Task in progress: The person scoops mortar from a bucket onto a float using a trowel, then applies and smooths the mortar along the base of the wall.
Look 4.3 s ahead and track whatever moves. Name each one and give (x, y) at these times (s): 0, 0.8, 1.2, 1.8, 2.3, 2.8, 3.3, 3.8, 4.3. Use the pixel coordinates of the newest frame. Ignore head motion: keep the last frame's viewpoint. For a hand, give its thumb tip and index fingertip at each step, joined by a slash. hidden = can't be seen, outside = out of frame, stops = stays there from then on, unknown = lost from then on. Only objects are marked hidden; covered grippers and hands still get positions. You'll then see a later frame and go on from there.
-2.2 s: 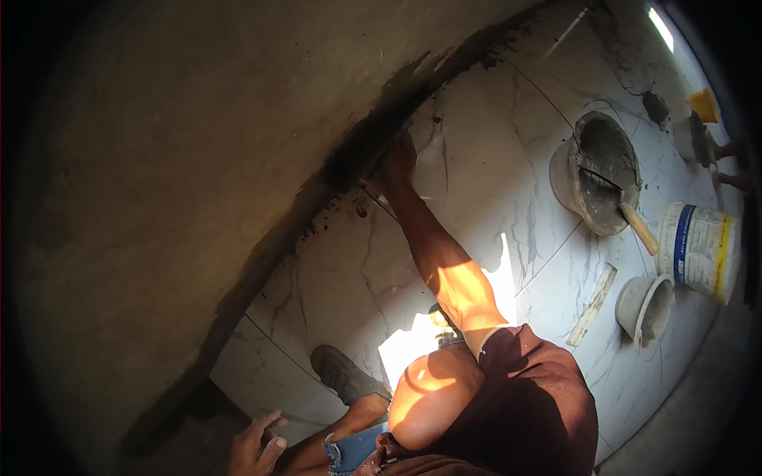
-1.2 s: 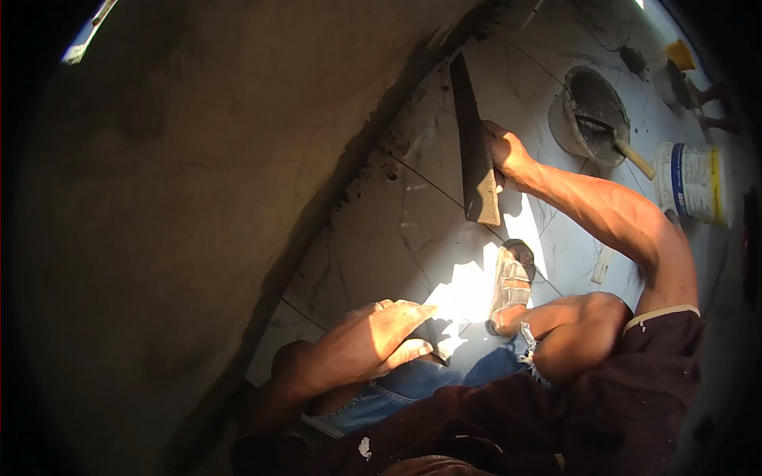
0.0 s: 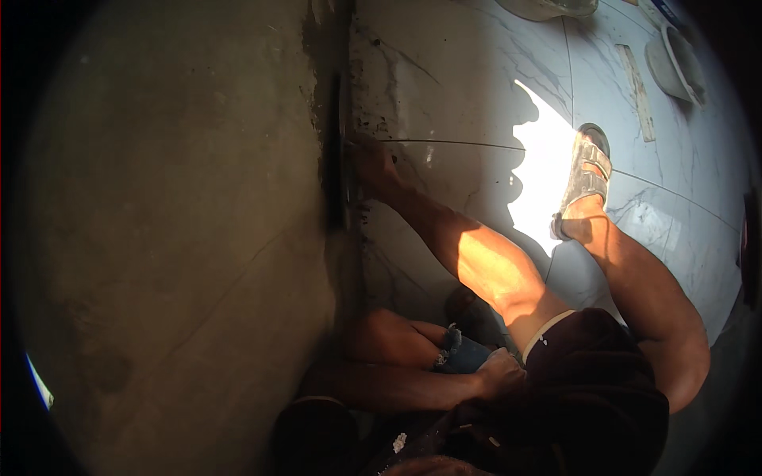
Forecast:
long rectangular plastering float: (343, 152) (311, 216) (324, 173) (307, 185) (306, 186) (336, 140) (338, 157) (326, 86) (335, 144)
left hand: (517, 379)/(512, 380) (518, 396)/(524, 378) (517, 394)/(517, 381) (512, 389)/(518, 381) (511, 379)/(518, 376) (510, 390)/(508, 388) (516, 381)/(514, 380) (513, 383)/(508, 382) (516, 375)/(510, 374)
right hand: (346, 152)/(344, 142) (338, 217)/(329, 199) (335, 177)/(328, 166) (333, 201)/(326, 185) (325, 208)/(313, 188) (343, 143)/(338, 130) (345, 159)/(337, 154) (333, 97)/(330, 85) (341, 140)/(337, 130)

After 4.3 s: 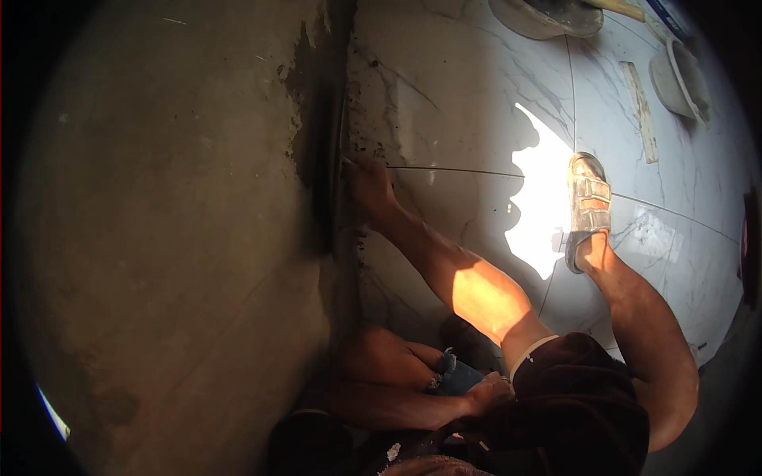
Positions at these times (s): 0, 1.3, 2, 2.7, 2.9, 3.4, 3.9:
long rectangular plastering float: (337, 173) (309, 175) (345, 148) (348, 144) (332, 159) (347, 161) (360, 173)
left hand: (508, 397)/(502, 397) (506, 401)/(498, 401) (512, 405)/(508, 403) (515, 403)/(507, 404) (515, 406)/(507, 408) (512, 406)/(506, 405) (517, 407)/(515, 407)
right hand: (342, 170)/(339, 158) (334, 182)/(328, 166) (355, 150)/(348, 140) (366, 137)/(360, 132) (353, 143)/(348, 134) (361, 159)/(358, 150) (363, 177)/(357, 168)

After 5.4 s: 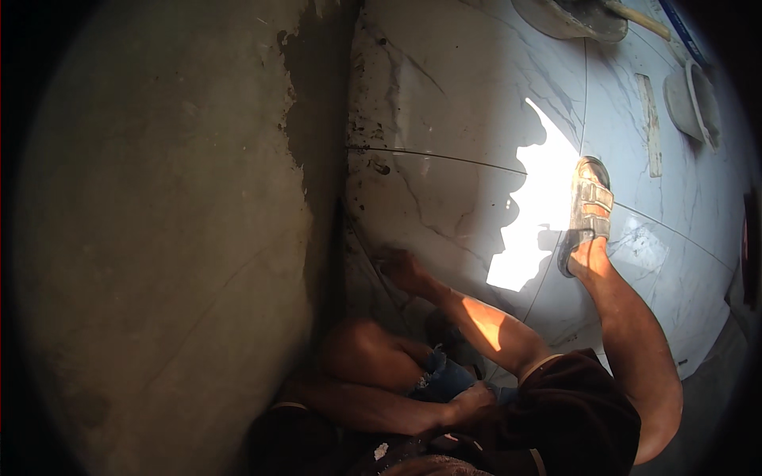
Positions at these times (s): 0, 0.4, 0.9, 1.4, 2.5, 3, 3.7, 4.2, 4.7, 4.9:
long rectangular plastering float: (373, 264) (370, 197) (385, 151) (392, 254) (380, 236) (393, 194) (398, 276) (360, 215) (373, 189) (393, 268)
right hand: (391, 256)/(381, 244) (379, 199)/(370, 186) (385, 152)/(378, 143) (399, 252)/(390, 242) (395, 240)/(386, 232) (399, 198)/(392, 192) (410, 272)/(401, 267) (381, 225)/(371, 214) (390, 198)/(379, 187) (404, 264)/(397, 254)

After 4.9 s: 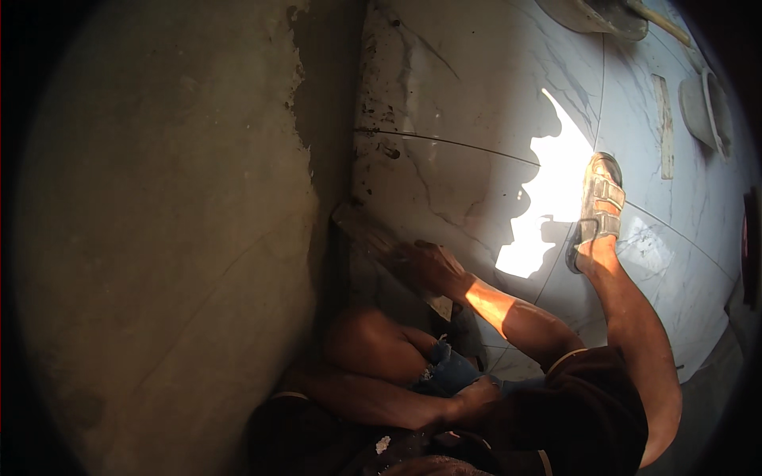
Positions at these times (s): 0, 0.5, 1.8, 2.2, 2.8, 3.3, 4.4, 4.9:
long rectangular plastering float: (394, 257) (387, 264) (396, 194) (402, 220) (396, 271) (443, 194) (374, 121) (376, 142)
left hand: (482, 411)/(482, 404) (488, 409)/(485, 403) (487, 416)/(485, 407) (493, 410)/(489, 403) (493, 418)/(487, 411) (497, 400)/(491, 397) (523, 333)/(516, 319) (537, 368)/(532, 359)
right hand: (406, 253)/(398, 243) (399, 262)/(392, 249) (399, 197)/(390, 189) (413, 218)/(403, 208) (401, 267)/(394, 262) (447, 192)/(438, 192) (378, 128)/(369, 118) (389, 146)/(380, 136)

